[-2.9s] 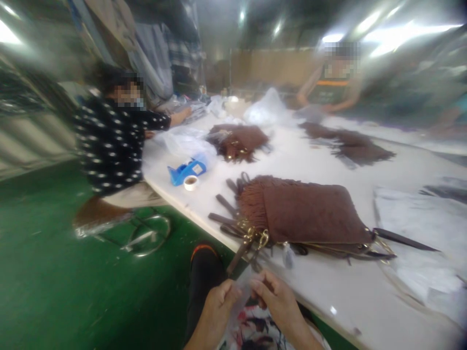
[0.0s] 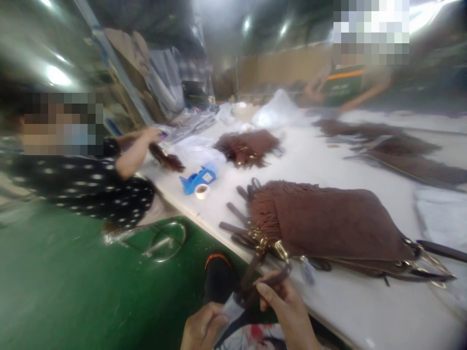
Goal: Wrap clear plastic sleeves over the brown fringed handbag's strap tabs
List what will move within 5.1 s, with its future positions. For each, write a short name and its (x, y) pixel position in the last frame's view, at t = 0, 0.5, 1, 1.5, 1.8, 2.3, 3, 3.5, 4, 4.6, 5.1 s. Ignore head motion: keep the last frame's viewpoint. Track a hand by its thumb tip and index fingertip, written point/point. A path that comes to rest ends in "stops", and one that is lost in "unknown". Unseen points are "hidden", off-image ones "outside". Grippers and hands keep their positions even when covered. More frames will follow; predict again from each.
clear plastic sleeve: (231, 312) (242, 319) (254, 315) (263, 316) (263, 308) (276, 291) (280, 296) (275, 283) (275, 274) (274, 267) (276, 267)
left hand: (225, 315)/(228, 319) (240, 322)/(242, 327) (254, 319)/(257, 314) (265, 308)/(267, 307) (263, 297)/(267, 293) (273, 281)/(275, 278) (274, 277)/(275, 284) (275, 263)/(273, 272) (272, 256)/(270, 263) (270, 250)/(271, 260) (277, 248)/(273, 256)
right hand: (261, 282)/(264, 283) (260, 286)/(262, 288) (266, 285)/(266, 291) (282, 280)/(272, 275) (280, 264)/(275, 269) (285, 264)/(281, 271) (286, 264)/(283, 272) (291, 278)/(280, 270) (295, 272)/(287, 253) (291, 264)/(275, 243) (292, 274)/(283, 266)

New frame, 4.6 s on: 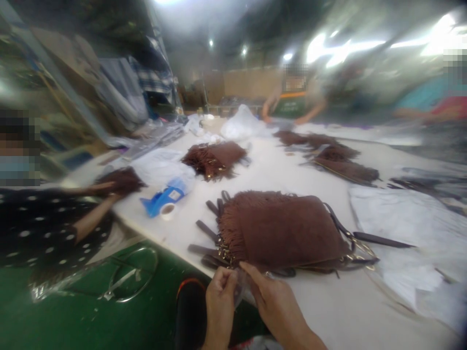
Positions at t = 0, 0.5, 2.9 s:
clear plastic sleeve: (240, 290) (243, 288) (245, 279)
left hand: (236, 271)/(238, 282) (242, 268)/(240, 276) (249, 269)/(245, 278)
right hand: (256, 282)/(240, 263) (258, 293)/(252, 283) (251, 269)/(249, 284)

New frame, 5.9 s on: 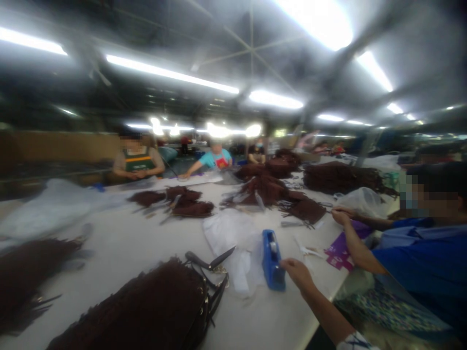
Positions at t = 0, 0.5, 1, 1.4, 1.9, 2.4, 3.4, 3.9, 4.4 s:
right hand: (282, 261)/(283, 269) (282, 273)/(283, 281) (259, 309)/(262, 314) outside outside outside outside outside outside

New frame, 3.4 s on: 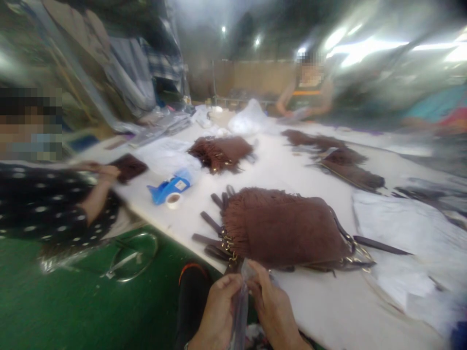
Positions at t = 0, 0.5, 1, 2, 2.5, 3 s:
clear plastic sleeve: (242, 301) (242, 294) (247, 286) (237, 306) (234, 304) (234, 311)
left hand: (243, 278)/(245, 280) (245, 276)/(247, 281) (244, 276)/(248, 287) (242, 284)/(244, 288) (246, 283)/(244, 284) (248, 284)/(246, 290)
right hand: (256, 283)/(249, 264) (258, 281)/(246, 274) (258, 283)/(249, 280) (253, 290)/(248, 289) (253, 290)/(243, 283) (254, 287)/(245, 286)

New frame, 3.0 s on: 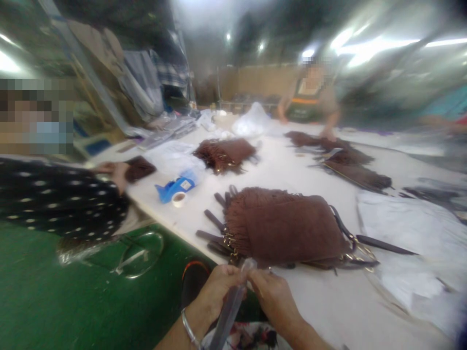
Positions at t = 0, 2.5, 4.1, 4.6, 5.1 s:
clear plastic sleeve: hidden hidden hidden (221, 221) (240, 254)
brown fringed handbag: hidden (278, 226) hidden (288, 228) (288, 228)
left hand: (247, 275)/(245, 281) (243, 244)/(241, 234) (225, 182)/(226, 181) (213, 231)/(216, 233) (233, 270)/(227, 242)
right hand: (253, 279)/(244, 278) (391, 239)/(383, 239) unknown

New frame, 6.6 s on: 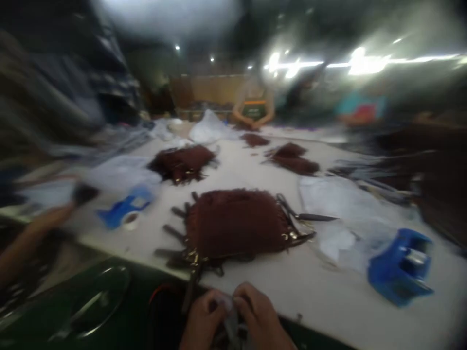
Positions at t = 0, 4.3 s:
clear plastic sleeve: (228, 313) (187, 313)
left hand: (230, 307)/(226, 314) (185, 320)/(182, 324)
right hand: (233, 299)/(233, 308) (197, 290)/(201, 298)

